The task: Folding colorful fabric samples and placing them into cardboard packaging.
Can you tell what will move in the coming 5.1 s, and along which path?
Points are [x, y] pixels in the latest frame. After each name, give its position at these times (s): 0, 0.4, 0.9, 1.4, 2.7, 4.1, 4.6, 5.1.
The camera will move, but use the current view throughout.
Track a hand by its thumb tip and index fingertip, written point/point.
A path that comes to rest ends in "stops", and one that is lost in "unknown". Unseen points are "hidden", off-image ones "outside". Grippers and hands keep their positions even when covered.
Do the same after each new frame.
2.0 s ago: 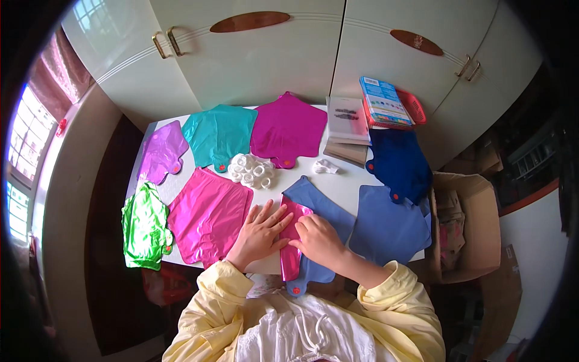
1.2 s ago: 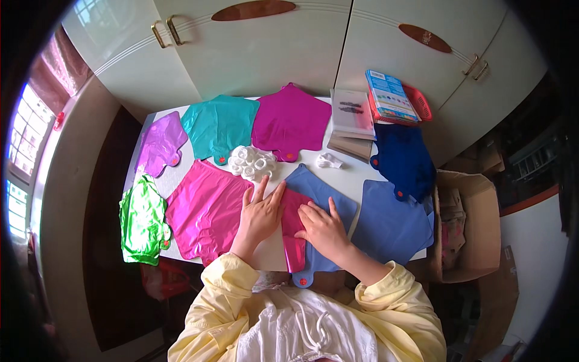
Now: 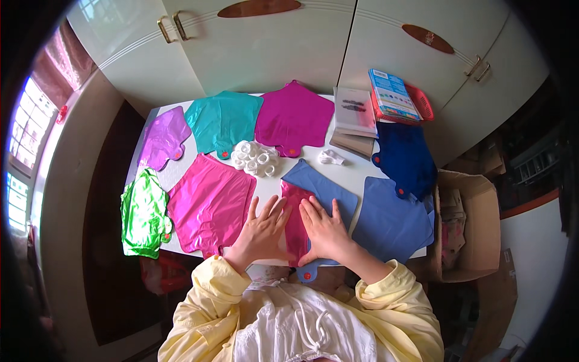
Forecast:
left hand: [293, 257]/[288, 204] [297, 226]/[285, 184] [298, 267]/[298, 211] [301, 237]/[298, 187] [304, 243]/[311, 201] [299, 216]/[294, 202] [294, 199]/[287, 196] [289, 200]/[284, 197]

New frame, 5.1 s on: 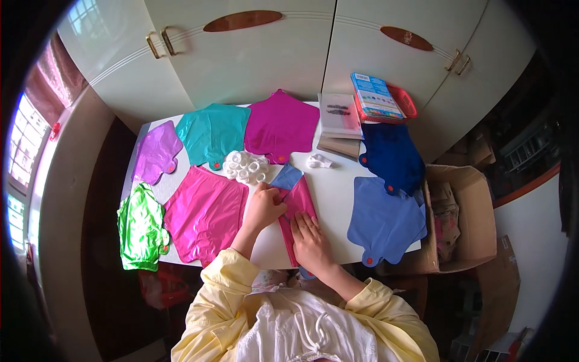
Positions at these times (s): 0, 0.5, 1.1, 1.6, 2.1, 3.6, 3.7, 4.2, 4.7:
left hand: [282, 205]/[276, 203] [281, 207]/[278, 201] [301, 206]/[305, 192] [298, 191]/[303, 175] [299, 190]/[303, 172] [313, 198]/[303, 172] [314, 199]/[303, 172] [305, 191]/[296, 169] [284, 210]/[265, 175]
right hand: [296, 237]/[295, 220] [297, 238]/[294, 220] [296, 240]/[293, 224] [298, 247]/[294, 227] [319, 195]/[322, 191] [322, 252]/[326, 231] [319, 253]/[317, 236] [307, 247]/[303, 234] [305, 247]/[301, 232]

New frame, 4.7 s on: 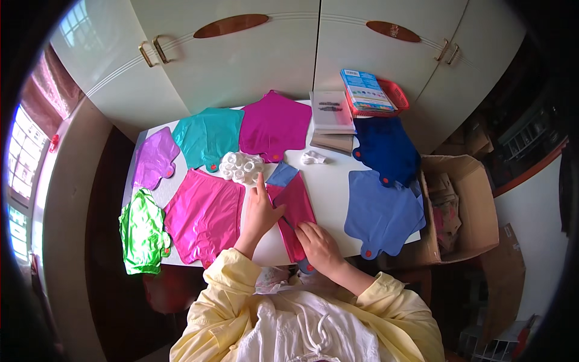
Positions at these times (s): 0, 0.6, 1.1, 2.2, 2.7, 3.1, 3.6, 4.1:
left hand: [281, 207]/[261, 174] [300, 211]/[301, 191] [310, 199]/[304, 177] [274, 194]/[265, 177] [279, 194]/[257, 177] [284, 188]/[267, 172] [275, 190]/[261, 184] [292, 214]/[277, 208]

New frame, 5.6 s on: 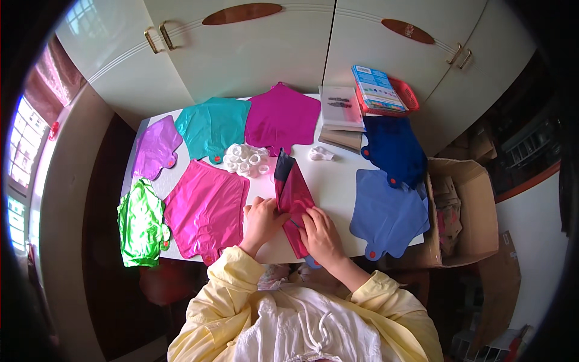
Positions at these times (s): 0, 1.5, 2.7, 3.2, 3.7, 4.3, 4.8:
pink and blue foil balloon bundle: [296, 206] [303, 223] [312, 236] [313, 239] [314, 240] [314, 242] [313, 253]
left hand: [289, 216]/[277, 213] [286, 222]/[287, 215] [287, 249]/[292, 218] [291, 254]/[294, 219] [293, 259]/[300, 224] [296, 264]/[301, 237] [294, 260]/[301, 248]
right hand: [302, 229]/[305, 214] [304, 230]/[310, 215] [323, 245]/[313, 220] [317, 217]/[304, 211] [318, 218]/[304, 212] [319, 234]/[303, 229] [320, 250]/[306, 238]

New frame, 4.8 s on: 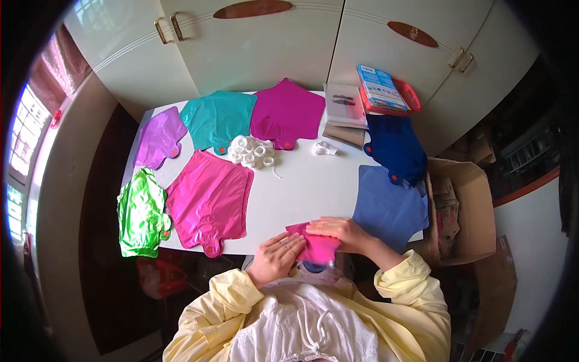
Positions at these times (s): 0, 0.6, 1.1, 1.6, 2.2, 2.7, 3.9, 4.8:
pink and blue foil balloon bundle: [315, 245] [296, 222] [295, 221] [295, 222] [299, 226] [302, 222] [301, 211] [303, 207]
left hand: [296, 252]/[304, 240] [277, 226]/[278, 230] [277, 227]/[273, 235] [277, 227]/[271, 235] [283, 224]/[278, 230] [282, 216]/[287, 218] [284, 202]/[284, 197] [283, 201]/[284, 197]
right hand: [322, 243]/[308, 230] [319, 222]/[316, 214] [318, 223]/[315, 218] [310, 227]/[313, 221] [316, 222]/[320, 226] [320, 214]/[320, 219] [316, 198]/[315, 197] [319, 191]/[317, 190]

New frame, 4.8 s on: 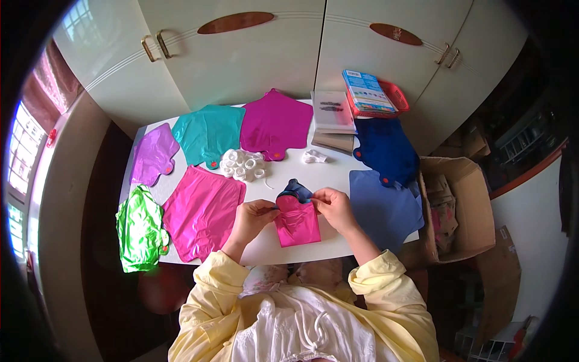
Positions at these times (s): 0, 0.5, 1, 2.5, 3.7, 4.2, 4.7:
pink and blue foil balloon bundle: [297, 216] [296, 215] [300, 218] [300, 227] stops
left hand: [277, 212]/[277, 207] [278, 211]/[278, 207] [278, 211]/[279, 206] [279, 232]/[283, 220] [292, 238]/[296, 214] [274, 232]/[276, 207] [313, 164]/[316, 160]
right hand: [311, 199]/[309, 199] [308, 205]/[309, 200] [313, 203]/[313, 199] [311, 219]/[306, 210] [305, 227]/[307, 212] [304, 228]/[293, 217] [304, 235]/[296, 220]

